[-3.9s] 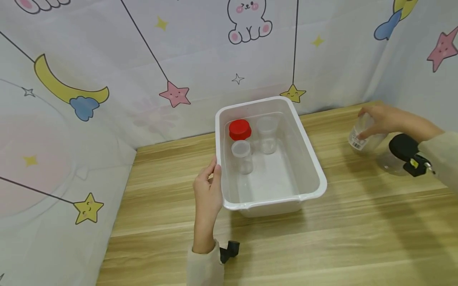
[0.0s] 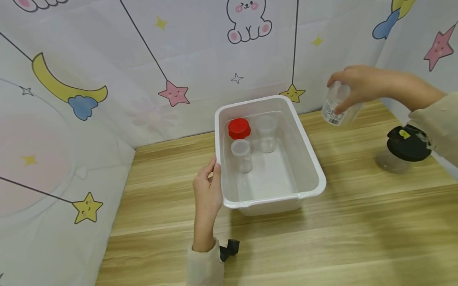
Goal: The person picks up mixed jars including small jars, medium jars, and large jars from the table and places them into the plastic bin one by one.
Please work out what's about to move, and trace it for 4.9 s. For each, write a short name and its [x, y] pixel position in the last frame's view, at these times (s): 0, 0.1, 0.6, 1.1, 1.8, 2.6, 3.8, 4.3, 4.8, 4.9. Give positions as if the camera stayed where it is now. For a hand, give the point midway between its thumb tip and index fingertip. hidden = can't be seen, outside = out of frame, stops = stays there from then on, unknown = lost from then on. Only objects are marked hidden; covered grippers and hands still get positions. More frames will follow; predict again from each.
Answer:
clear jar with barcode label: [341, 103] [341, 103] [334, 100] [325, 102] [309, 106] [286, 114] [272, 131] [272, 136] [272, 140] [271, 141]
right hand: [327, 101] [326, 101] [319, 99] [309, 100] [293, 105] [271, 114] [261, 130] [260, 136] [260, 141] [260, 142]

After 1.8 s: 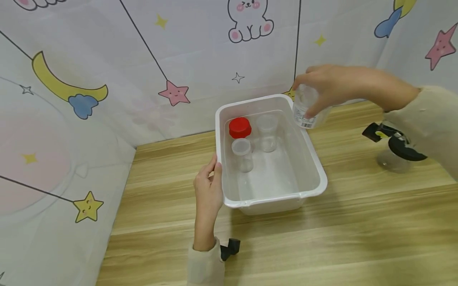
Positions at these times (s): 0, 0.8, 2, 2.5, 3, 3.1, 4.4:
clear jar with barcode label: [311, 106] [288, 114] [274, 131] [273, 136] [273, 140] [273, 140] [269, 142]
right hand: [295, 105] [273, 113] [262, 130] [261, 135] [261, 141] [261, 142] [254, 142]

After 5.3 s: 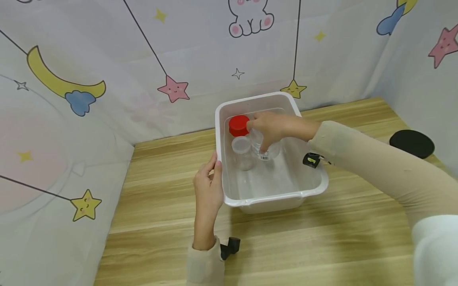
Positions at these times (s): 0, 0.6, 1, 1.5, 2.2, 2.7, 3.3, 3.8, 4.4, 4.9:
clear jar with barcode label: [266, 143] [264, 145] [265, 148] [267, 151] stops
right hand: [251, 144] [249, 145] [249, 148] [249, 151] [250, 152] [253, 154] [254, 155] [254, 154] [253, 153] [252, 148]

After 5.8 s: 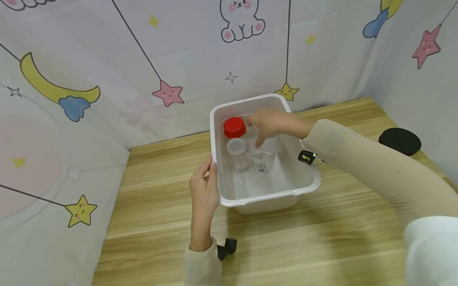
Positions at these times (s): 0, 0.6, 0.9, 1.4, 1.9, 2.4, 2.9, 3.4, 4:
right hand: [248, 138] [258, 123] [265, 120] [277, 117] [291, 114] [304, 111] [320, 111] [343, 112] [360, 118]

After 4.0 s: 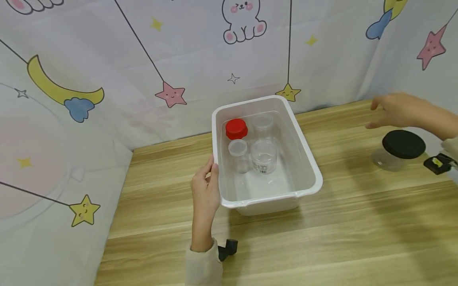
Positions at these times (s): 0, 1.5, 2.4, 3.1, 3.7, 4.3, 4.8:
right hand: [363, 119] [384, 140] [385, 141] unknown

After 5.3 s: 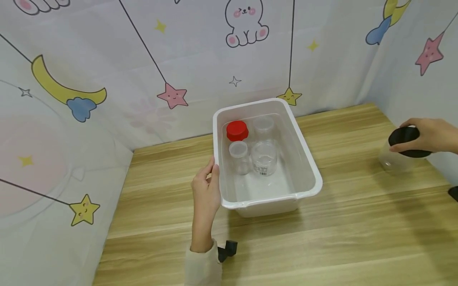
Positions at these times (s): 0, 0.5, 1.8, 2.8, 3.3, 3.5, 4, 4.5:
large clear jar with black lid: [403, 149] [400, 146] [384, 132] [366, 121] [351, 116] [343, 115] [331, 112] [312, 115]
right hand: [392, 138] [388, 133] [371, 121] [350, 112] [336, 107] [329, 106] [316, 104] [296, 108]

